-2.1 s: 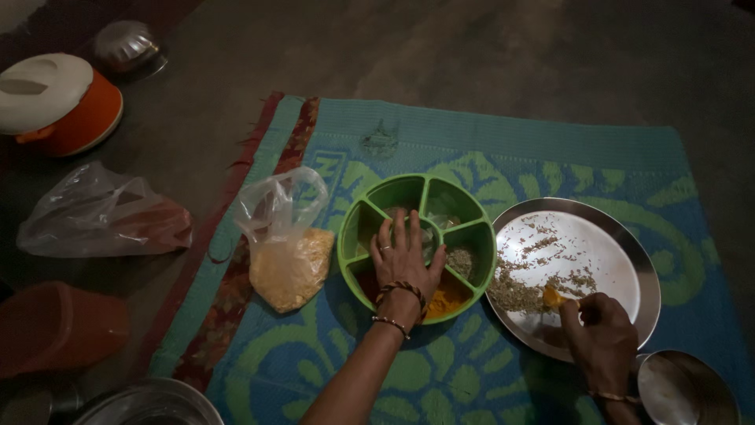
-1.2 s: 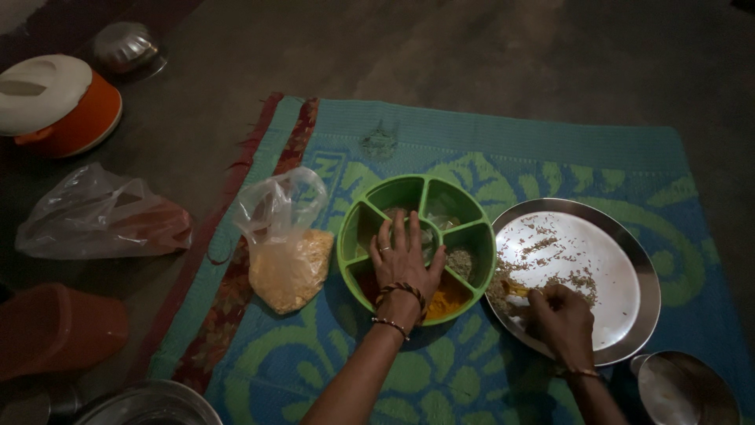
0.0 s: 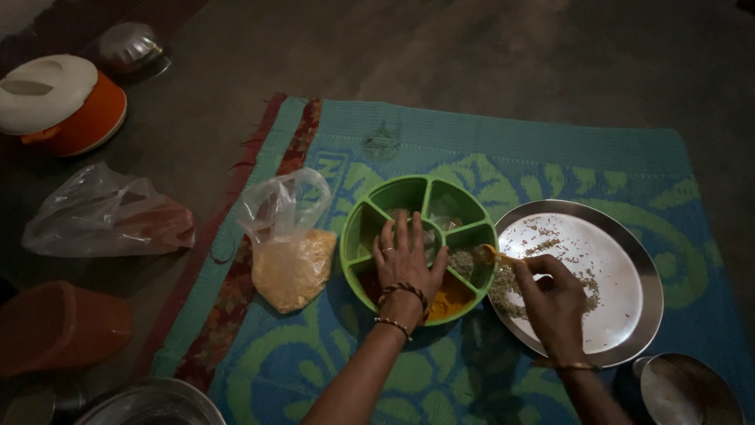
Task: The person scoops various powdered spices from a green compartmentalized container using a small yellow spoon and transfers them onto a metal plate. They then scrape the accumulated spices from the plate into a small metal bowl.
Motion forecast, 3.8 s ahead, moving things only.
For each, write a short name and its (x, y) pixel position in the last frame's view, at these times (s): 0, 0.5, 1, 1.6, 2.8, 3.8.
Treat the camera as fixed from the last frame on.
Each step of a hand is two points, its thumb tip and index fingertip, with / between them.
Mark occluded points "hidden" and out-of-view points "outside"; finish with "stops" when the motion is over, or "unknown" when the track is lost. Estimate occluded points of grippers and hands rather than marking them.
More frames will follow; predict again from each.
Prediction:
small yellow spoon: (504, 259) (498, 261) (524, 265) (519, 279) (509, 262) (517, 301)
right hand: (517, 265)/(518, 268) (508, 277)/(504, 268) (536, 280)/(539, 272) (521, 310)/(528, 292) (519, 284)/(516, 273) (535, 328)/(527, 316)

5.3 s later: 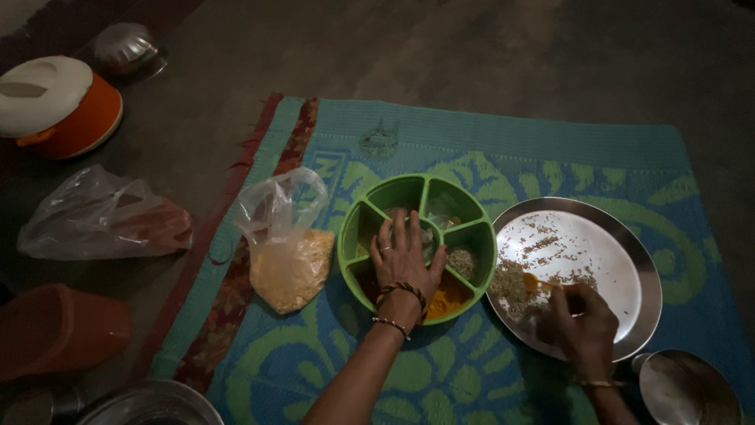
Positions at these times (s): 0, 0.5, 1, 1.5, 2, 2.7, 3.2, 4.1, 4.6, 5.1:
small yellow spoon: (544, 284) (522, 282) (525, 283) (526, 252) (485, 260) (482, 268) (548, 265) (507, 283) (515, 276) (510, 256)
right hand: (557, 291)/(559, 295) (534, 287)/(537, 290) (542, 287)/(538, 294) (550, 263)/(543, 268) (499, 270)/(501, 267) (502, 291)/(506, 283) (559, 283)/(565, 279) (521, 298)/(524, 293) (537, 293)/(527, 294) (529, 274)/(525, 272)

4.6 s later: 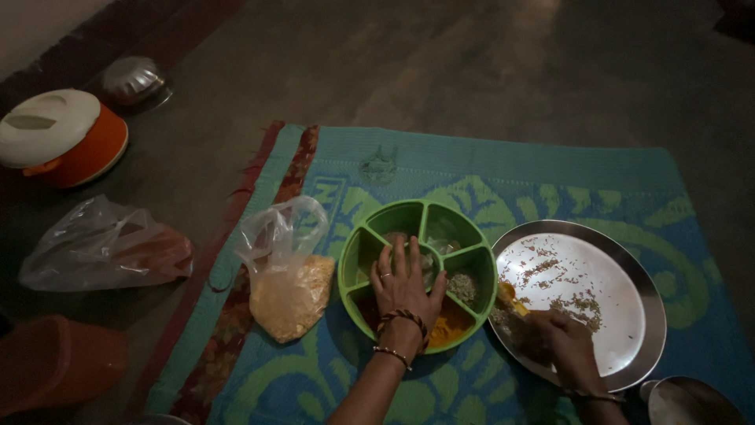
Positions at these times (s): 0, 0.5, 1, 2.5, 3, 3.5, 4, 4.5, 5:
small yellow spoon: (514, 302) (508, 283) (478, 287) (464, 266) (467, 281) (540, 278) (596, 280) (562, 311) (526, 315)
right hand: (538, 320)/(528, 321) (527, 301)/(524, 299) (488, 306)/(487, 293) (475, 280)/(474, 267) (483, 293)/(479, 275) (561, 286)/(561, 282) (606, 289)/(610, 292) (573, 318)/(582, 321) (541, 318)/(545, 326)

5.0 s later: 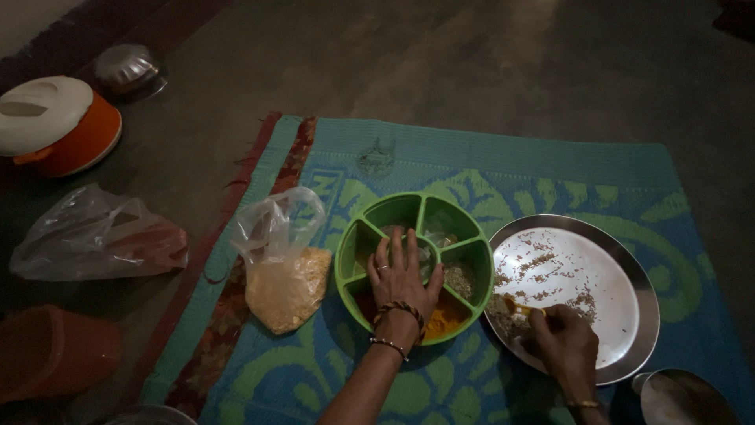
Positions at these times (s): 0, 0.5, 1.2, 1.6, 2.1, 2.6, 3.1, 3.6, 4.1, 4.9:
small yellow spoon: (521, 308) (522, 302) (488, 265) (476, 266) (478, 267) (467, 271) (493, 322) (513, 391) outside (497, 358)
left hand: (438, 265)/(409, 230) (437, 265)/(408, 230) (436, 264)/(407, 229) (436, 265)/(407, 230) (436, 264)/(406, 230) (449, 282)/(420, 238) (449, 326)/(423, 265) outside/(471, 338) outside/(444, 376) (498, 396)/(456, 321)
right hand: (535, 312)/(539, 320) (542, 307)/(540, 318) (504, 271)/(506, 273) (489, 282)/(488, 274) (492, 278)/(495, 272) (477, 290)/(479, 274) (499, 329)/(487, 304) (522, 385)/(519, 369) (513, 419)/(521, 418) (513, 364)/(514, 350)

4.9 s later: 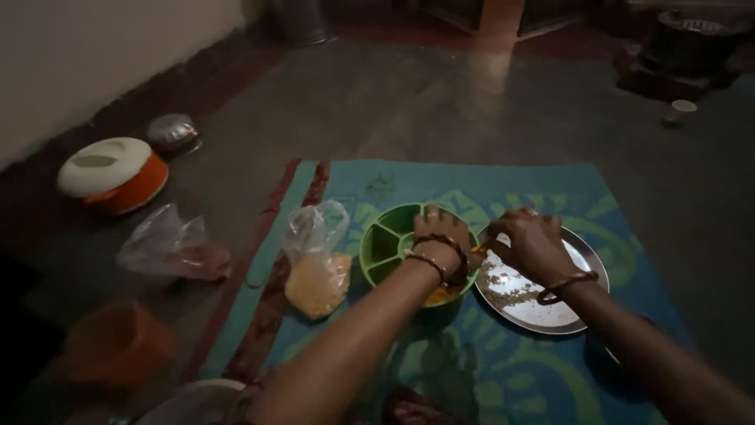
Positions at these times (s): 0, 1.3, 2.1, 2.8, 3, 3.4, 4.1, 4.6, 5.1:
small yellow spoon: (480, 249) (549, 268) (499, 244) (496, 260) (507, 247) (481, 227) (535, 242) (569, 269) (540, 276)
left hand: (482, 262)/(453, 230) (486, 250)/(468, 218) (447, 238)/(414, 215) stops
right hand: (490, 250)/(490, 243) (561, 268)/(563, 271) (504, 244)/(510, 249) (509, 261)/(508, 270) (519, 251)/(520, 256) (491, 228)/(493, 229) (546, 244)/(552, 245) (573, 272)/(582, 277) (548, 275)/(557, 281)

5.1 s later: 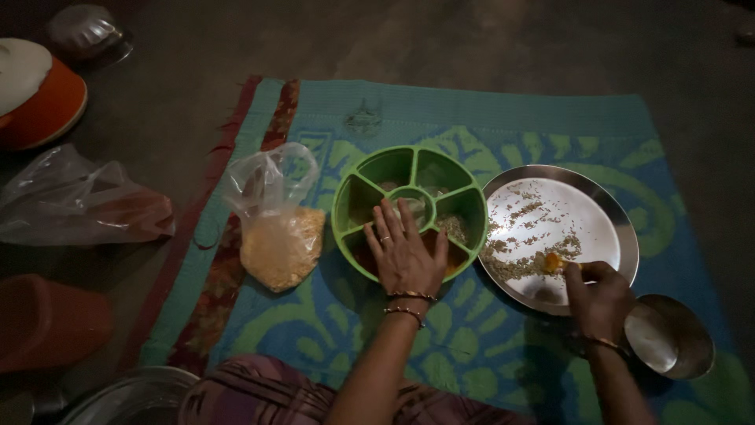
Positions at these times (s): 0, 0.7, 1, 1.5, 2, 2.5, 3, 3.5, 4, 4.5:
small yellow spoon: (560, 263) (509, 252) (501, 246) (520, 228) (471, 217) (526, 208) (491, 226) (526, 236) (502, 246) (500, 245)
right hand: (572, 265)/(582, 270) (520, 255)/(526, 260) (514, 250)/(517, 256) (537, 238)/(537, 242) (485, 229)/(486, 222) (535, 219)/(542, 216) (492, 244)/(491, 236) (534, 243)/(542, 244) (512, 249)/(520, 251) (517, 250)/(517, 259)

